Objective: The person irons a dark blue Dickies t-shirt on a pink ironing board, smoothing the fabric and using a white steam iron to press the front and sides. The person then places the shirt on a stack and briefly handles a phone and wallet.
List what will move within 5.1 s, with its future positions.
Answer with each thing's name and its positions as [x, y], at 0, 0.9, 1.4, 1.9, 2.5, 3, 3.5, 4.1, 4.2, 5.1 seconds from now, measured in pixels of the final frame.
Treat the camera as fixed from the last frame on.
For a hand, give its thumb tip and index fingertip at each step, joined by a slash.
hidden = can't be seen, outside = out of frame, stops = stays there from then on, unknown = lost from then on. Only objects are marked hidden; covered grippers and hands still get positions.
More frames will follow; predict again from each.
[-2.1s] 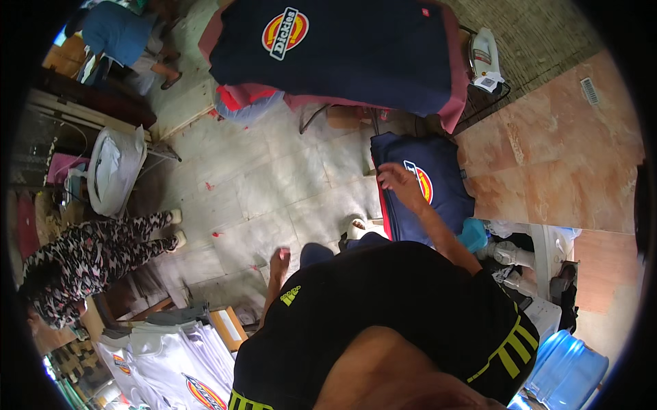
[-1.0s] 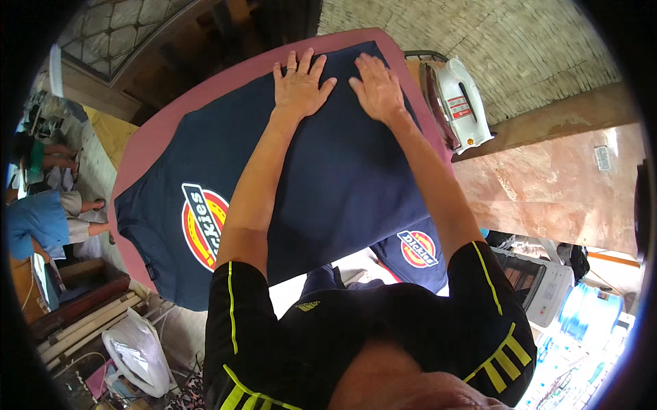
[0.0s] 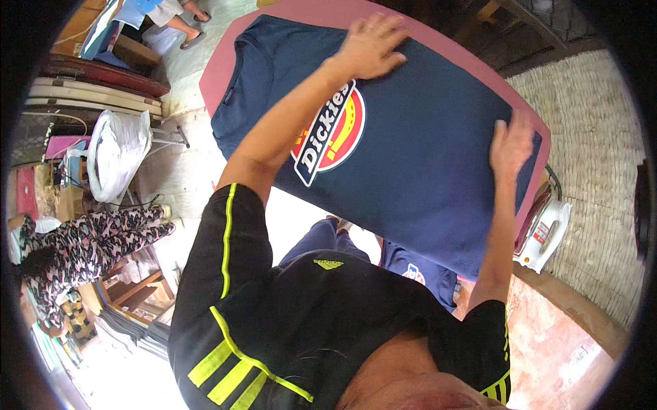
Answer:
navy Dickies sleeveless shirt: [385, 143] [382, 130] [376, 125] [364, 128] [365, 127] [370, 136] [386, 153] stops
white iron: [544, 234] [544, 234] [544, 234] [544, 234] [544, 234] [544, 234] [544, 234] [544, 234] [544, 234] [534, 257]
left hand: [401, 57]/[408, 31] [257, 26]/[255, 24] [258, 24]/[254, 22] [248, 40]/[245, 30] [231, 48]/[234, 45] [260, 62]/[245, 41] [274, 125]/[269, 99] [408, 83]/[411, 50] [421, 92]/[425, 59] [515, 163]/[526, 141]
right hand: [497, 120]/[516, 107] [395, 40]/[396, 37] [398, 39]/[396, 34] [273, 28]/[267, 24] [255, 23]/[254, 18] [263, 25]/[263, 20] [411, 112]/[430, 87] [469, 143]/[499, 132] [502, 145]/[524, 140] [549, 253]/[544, 254]

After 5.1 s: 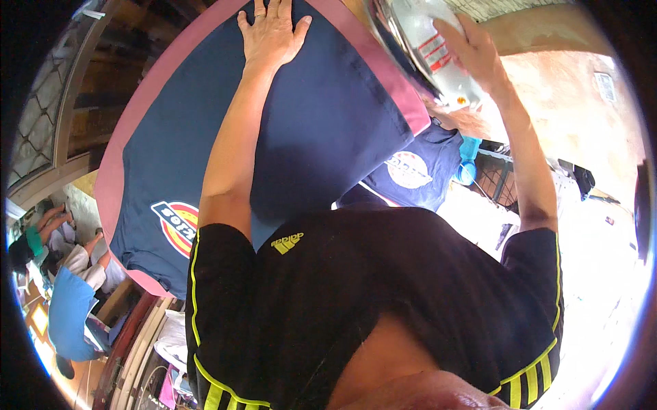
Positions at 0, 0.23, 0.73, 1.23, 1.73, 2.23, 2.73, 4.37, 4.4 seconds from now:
white iron: [431, 51] [387, 109] [336, 16] [322, 15] [345, 103] [261, 31] [241, 99] [216, 146] [220, 149]
left hand: [305, 19]/outside [299, 14]/outside [245, 11]/[237, 2] [235, 15]/[229, 16] [235, 23]/[221, 14] [179, 91]/[155, 86] [148, 116]/[138, 113] [190, 198]/[165, 202] [192, 201]/[167, 206]
right hand: [439, 27]/[440, 31] [398, 93]/[407, 76] outside outside [335, 82]/[349, 68] [212, 15]/[231, 7] [213, 91]/[242, 76] [162, 169]/[172, 141] [164, 172]/[174, 144]

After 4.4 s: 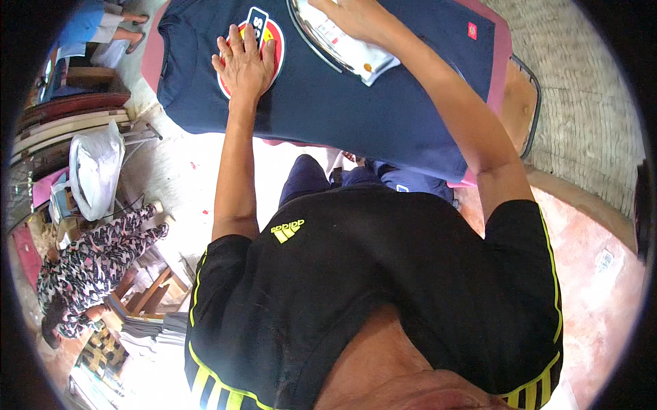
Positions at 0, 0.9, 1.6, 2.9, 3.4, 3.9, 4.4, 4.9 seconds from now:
white iron: [342, 39] [403, 72] [446, 36] [443, 113] [381, 38] outside outside outside
left hand: [272, 43]/[249, 25] [281, 42]/[263, 19] [282, 58]/[264, 29] [290, 55]/[275, 24] [289, 56]/[271, 26] [190, 13]/[173, 11] [179, 2]/[175, 5] [176, 4]/[176, 0]
right hand: outside [407, 33]/[424, 36] [458, 4]/[465, 12] [454, 106]/[462, 103] [371, 11]/[389, 18] outside outside outside

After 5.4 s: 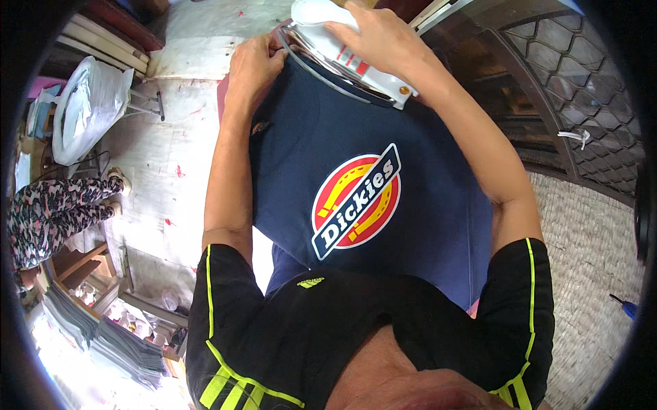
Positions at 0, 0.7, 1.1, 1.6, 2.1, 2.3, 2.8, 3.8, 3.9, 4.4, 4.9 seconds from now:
white iron: [344, 56] [344, 54] [336, 45] [340, 49] [376, 79] [342, 73] [333, 92] [511, 212] [500, 201] [460, 149] [436, 130]
left hand: [284, 48]/[274, 47] [285, 48]/[278, 47] [290, 49]/[282, 48] [289, 47]/[283, 47] [287, 45]/[282, 47] [274, 42]/[272, 44] [232, 151]/[226, 147] [358, 64]/[341, 33] [353, 53]/[320, 14] [335, 41]/[302, 20] [330, 31]/[303, 33]
right hand: [331, 22]/[356, 19] [337, 23]/[357, 16] [331, 17]/[354, 13] [335, 18]/[357, 18] [381, 64]/[386, 49] [342, 50]/[349, 32] [354, 82]/[357, 63] [525, 203]/[527, 199] [514, 194]/[516, 189] [468, 145]/[478, 130] [446, 119]/[460, 105]

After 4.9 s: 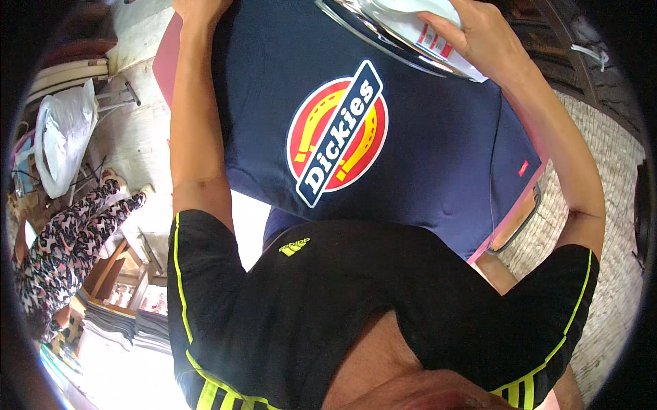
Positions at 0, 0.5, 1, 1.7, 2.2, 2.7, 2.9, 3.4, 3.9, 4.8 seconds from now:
navy Dickies sleeveless shirt: [385, 133] [385, 133] [385, 133] [385, 133] [385, 133] [384, 141] [374, 136] [412, 140] [392, 184] [408, 185]
white iron: [411, 33] [371, 20] [511, 71] [534, 243] [516, 226] [517, 241] stops
left hand: outside outside outside [435, 305]/[456, 293] [380, 259]/[391, 242] [186, 246]/[172, 218] [234, 171]/[224, 142] [334, 235]/[346, 227] [474, 217]/[492, 203] [460, 209]/[472, 206]
right hand: [424, 19]/[440, 2] [380, 5]/outside [512, 28]/[517, 29] [557, 229]/[549, 227] [536, 221]/[531, 218] [521, 143]/[536, 132] [518, 134]/[524, 131] [566, 223]/[566, 204] [442, 289]/[439, 278] [501, 328]/[494, 312]

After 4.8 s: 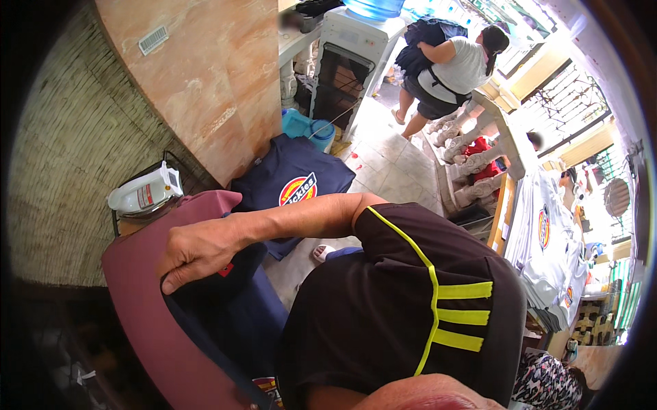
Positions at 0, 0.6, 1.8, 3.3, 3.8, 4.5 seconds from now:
navy Dickies sleeveless shirt: [236, 328] [249, 317] [224, 351] hidden [245, 308] [233, 312]
left hand: [203, 326]/[191, 319] [227, 395]/[228, 393] [274, 289]/[266, 300] unknown
right hand: [167, 295]/[178, 286] [173, 263]/[170, 256] unknown

